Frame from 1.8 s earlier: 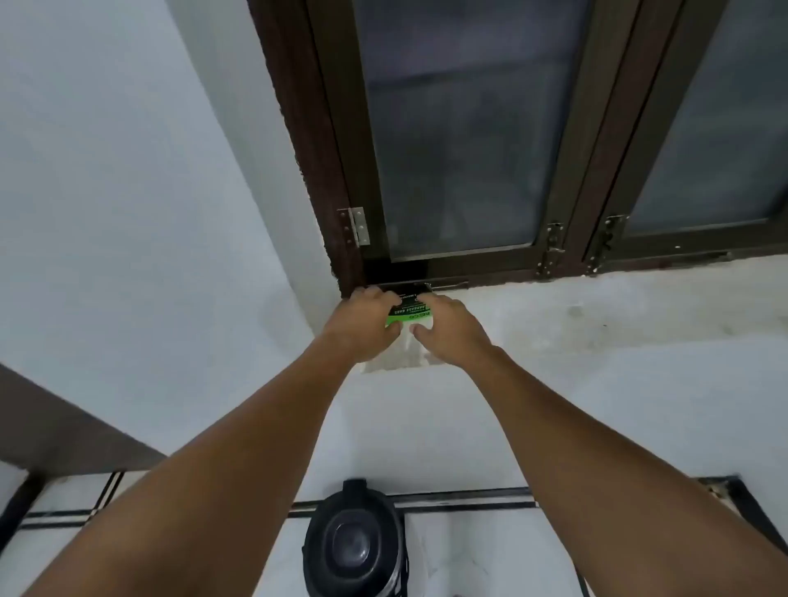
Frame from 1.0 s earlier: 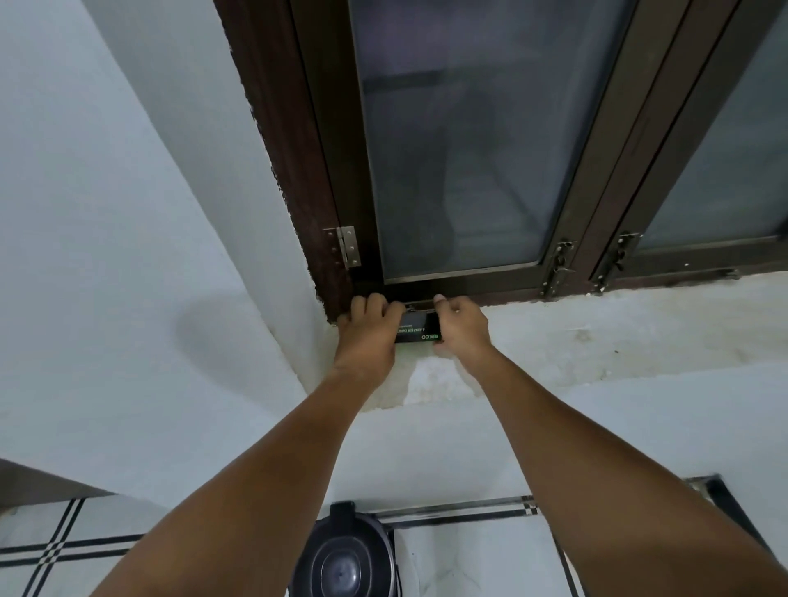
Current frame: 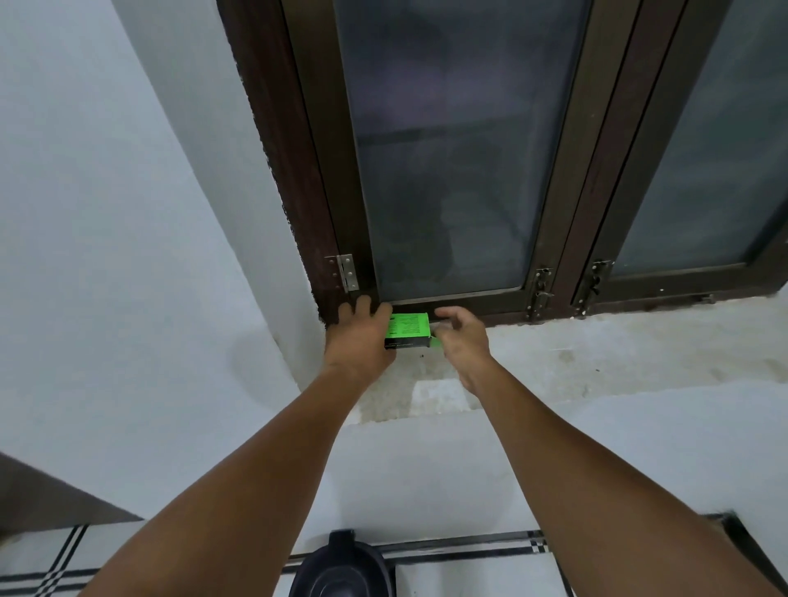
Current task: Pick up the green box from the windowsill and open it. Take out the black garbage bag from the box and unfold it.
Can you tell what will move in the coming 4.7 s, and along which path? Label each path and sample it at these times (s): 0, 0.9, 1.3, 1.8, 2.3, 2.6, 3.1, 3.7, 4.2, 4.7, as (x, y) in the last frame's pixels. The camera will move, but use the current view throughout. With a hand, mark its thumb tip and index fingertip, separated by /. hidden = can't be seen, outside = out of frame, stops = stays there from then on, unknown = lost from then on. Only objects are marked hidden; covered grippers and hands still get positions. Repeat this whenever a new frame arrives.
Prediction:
green and black cardboard box: (392, 330) (416, 280) (395, 298) (388, 303) (387, 341) (350, 351) stops
roll of black garbage bags: hidden (438, 334) (442, 344) (467, 319) (435, 320) (407, 318) (393, 333) (407, 345) (386, 350) (391, 351)
left hand: (389, 350)/(383, 307) (406, 253)/(382, 242) (365, 262)/(351, 266) (344, 276)/(340, 288) (367, 318)/(344, 315) (408, 309)/(414, 317) (406, 313)/(416, 321) (408, 334)/(414, 337) (391, 326)/(409, 330) (400, 340)/(406, 336)
right hand: (436, 327)/(434, 313) (440, 306)/(420, 322) (452, 308)/(446, 323) (505, 309)/(489, 323) (463, 299)/(456, 328) (424, 301)/(410, 320) (424, 304)/(422, 311) (438, 302)/(432, 309) (422, 304)/(426, 329) (442, 338)/(433, 319)

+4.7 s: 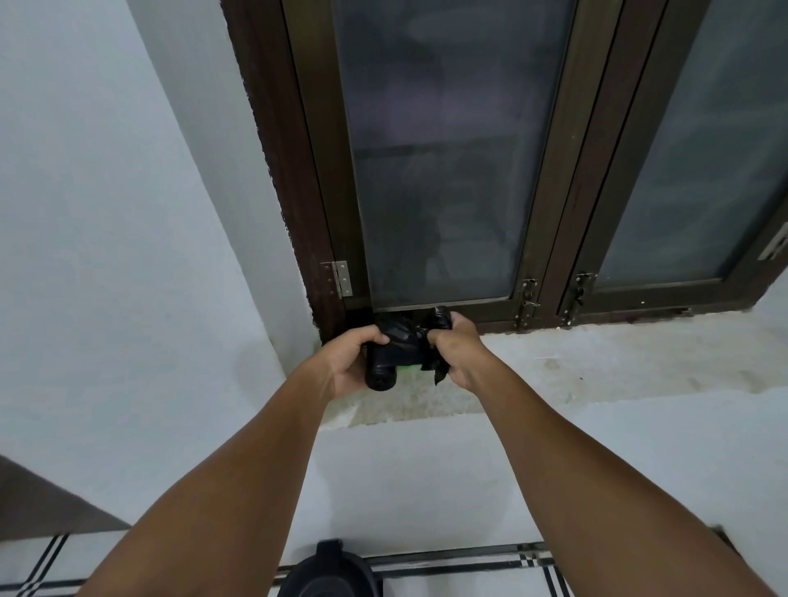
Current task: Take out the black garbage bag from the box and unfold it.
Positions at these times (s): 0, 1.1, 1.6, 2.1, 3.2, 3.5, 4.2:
right hand: (430, 343)/(422, 325) (392, 329)/(398, 332) (418, 337)/(412, 327) (408, 316)/(406, 330) (426, 331)/(426, 328) (437, 327)/(429, 319) (425, 341)/(423, 336)

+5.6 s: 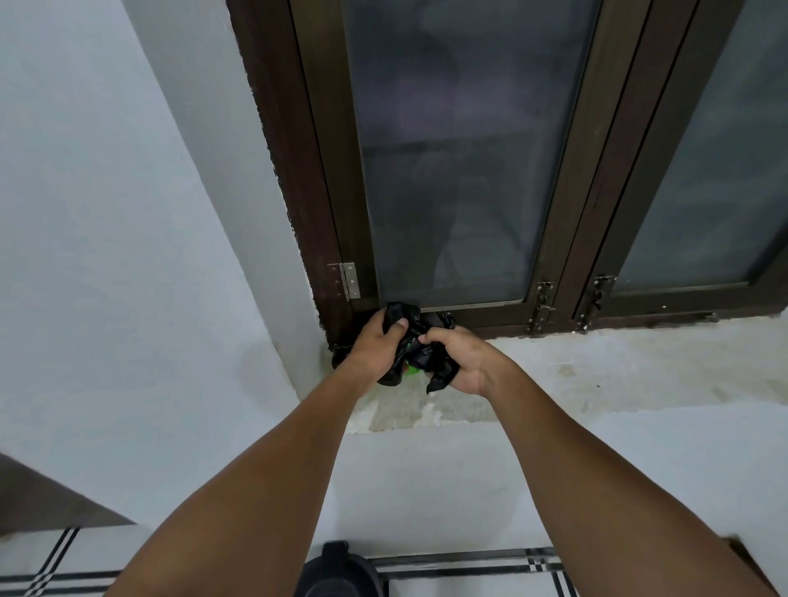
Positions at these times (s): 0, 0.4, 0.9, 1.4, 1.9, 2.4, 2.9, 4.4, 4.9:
roll of black garbage bags: (393, 345) (407, 328) (423, 328) (400, 336) (406, 327) (395, 350) (395, 357) (396, 358) (383, 357)
loose black garbage bag: (435, 357) (436, 363) (445, 374) (437, 360) (443, 373) (430, 364) (423, 360) (420, 357) (413, 359)
left hand: (403, 318)/(405, 310) (412, 325)/(408, 297) (418, 345)/(418, 298) (403, 317)/(394, 298) (405, 340)/(394, 301) (394, 321)/(390, 313) (408, 314)/(409, 328) (410, 305)/(419, 325) (405, 310)/(419, 334)
right hand: (421, 343)/(413, 337) (420, 345)/(421, 345) (421, 366)/(424, 365) (411, 332)/(407, 342) (414, 353)/(424, 363) (401, 317)/(406, 338) (410, 323)/(401, 330) (407, 312)/(404, 320) (406, 324)/(396, 329)

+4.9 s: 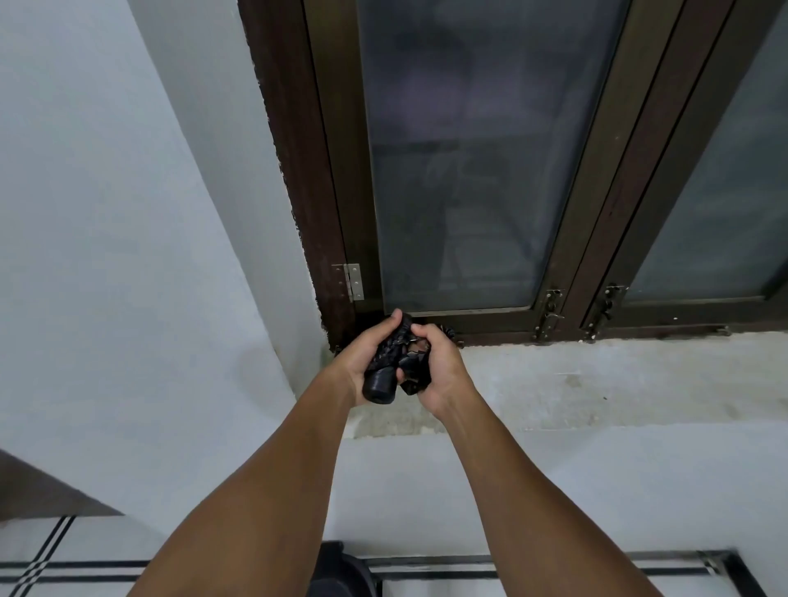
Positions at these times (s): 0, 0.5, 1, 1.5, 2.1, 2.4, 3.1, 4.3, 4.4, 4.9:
roll of black garbage bags: (385, 362) (414, 355) (410, 369) (399, 375) (364, 331) (389, 371) (400, 365) (415, 361) (417, 364) (409, 360)
loose black garbage bag: (416, 366) (443, 342) (451, 351) (438, 358) (485, 365) (470, 374) (523, 380) stops
left hand: (409, 315)/(423, 340) (415, 307)/(421, 328) (429, 325)/(429, 345) (419, 322)/(407, 342) (376, 332)/(351, 335) (396, 317)/(393, 346) (381, 310)/(413, 340) (374, 313)/(411, 327) (385, 323)/(406, 333) (380, 319)/(397, 334)
right hand: (410, 329)/(399, 333) (424, 325)/(427, 331) (433, 324)/(428, 328) (427, 317)/(418, 329) (462, 320)/(467, 338) (435, 336)/(442, 344) (426, 364)/(425, 361) (394, 356)/(420, 350) (395, 356)/(424, 351) (411, 345)/(410, 348)

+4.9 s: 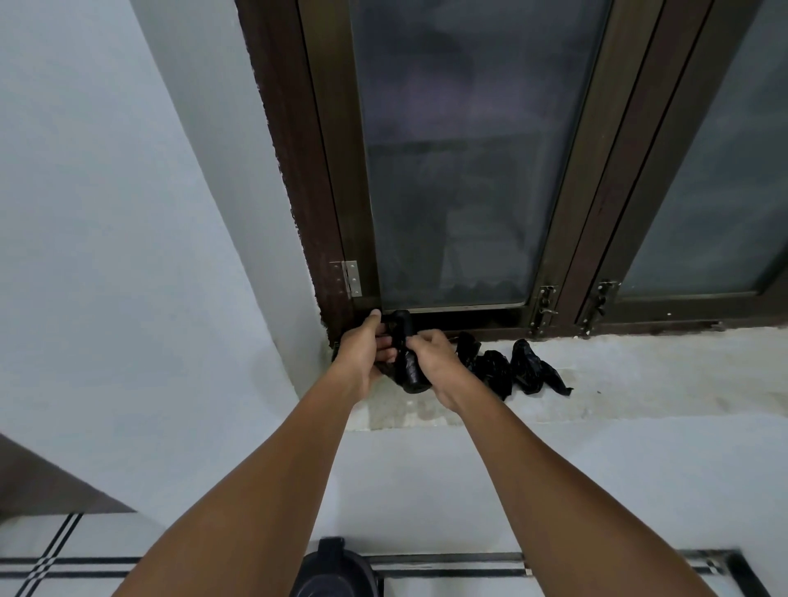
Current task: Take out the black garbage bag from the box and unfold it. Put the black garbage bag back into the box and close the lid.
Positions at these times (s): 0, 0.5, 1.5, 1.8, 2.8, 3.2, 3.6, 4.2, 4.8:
green and black cardboard box: (345, 357) (345, 357) (386, 348) (386, 345) (390, 348) (402, 332) (401, 335) (394, 325) (400, 330)
roll of black garbage bags: (406, 353) (424, 350) (435, 341) (430, 347) (432, 345) hidden hidden hidden hidden
left hand: (378, 314)/(395, 329) (389, 331)/(403, 314) (384, 362)/(371, 331) (379, 356)/(377, 327) (390, 369)/(386, 337) (415, 351)/(400, 325) (414, 358)/(397, 329) (408, 337)/(391, 321) (396, 340)/(380, 304)
right hand: (408, 339)/(408, 342) (405, 348)/(406, 340) (434, 352)/(435, 338) (441, 359)/(432, 345) (421, 342)/(432, 324) (427, 301)/(416, 314) (427, 315)/(425, 317) (446, 322)/(443, 309) (428, 318)/(430, 314)

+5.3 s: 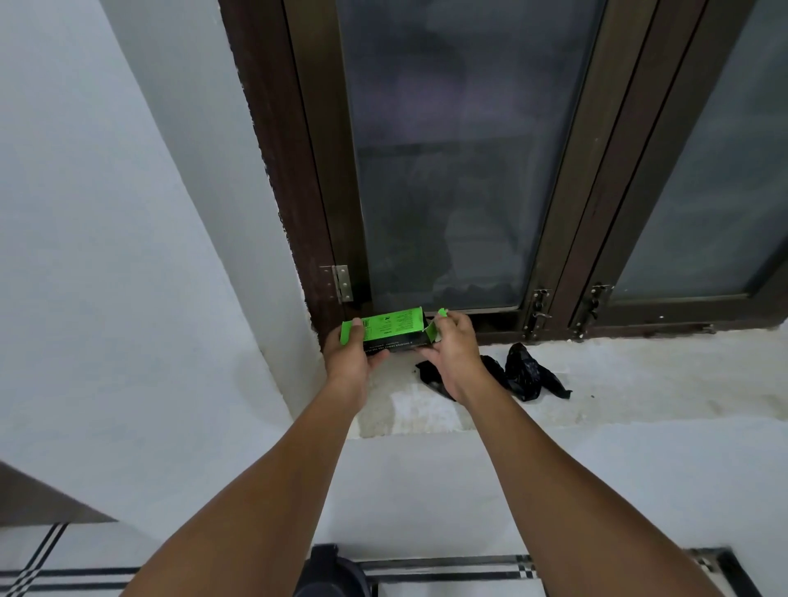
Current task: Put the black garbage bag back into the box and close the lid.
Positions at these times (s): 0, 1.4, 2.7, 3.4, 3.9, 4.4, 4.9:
green and black cardboard box: (387, 331) (382, 336) (386, 353) (393, 349) (390, 344) stops
left hand: (357, 321)/(359, 325) (354, 331)/(347, 329) (350, 332)/(357, 357) (365, 344)/(371, 350) (354, 348)/(360, 341) (352, 347)/(356, 339) (346, 326)/(345, 347)
right hand: (438, 314)/(436, 312) (421, 328)/(417, 326) (427, 337)/(422, 325) (434, 318)/(432, 324) (427, 325)/(425, 322) (430, 317)/(422, 322) (427, 336)/(419, 325)

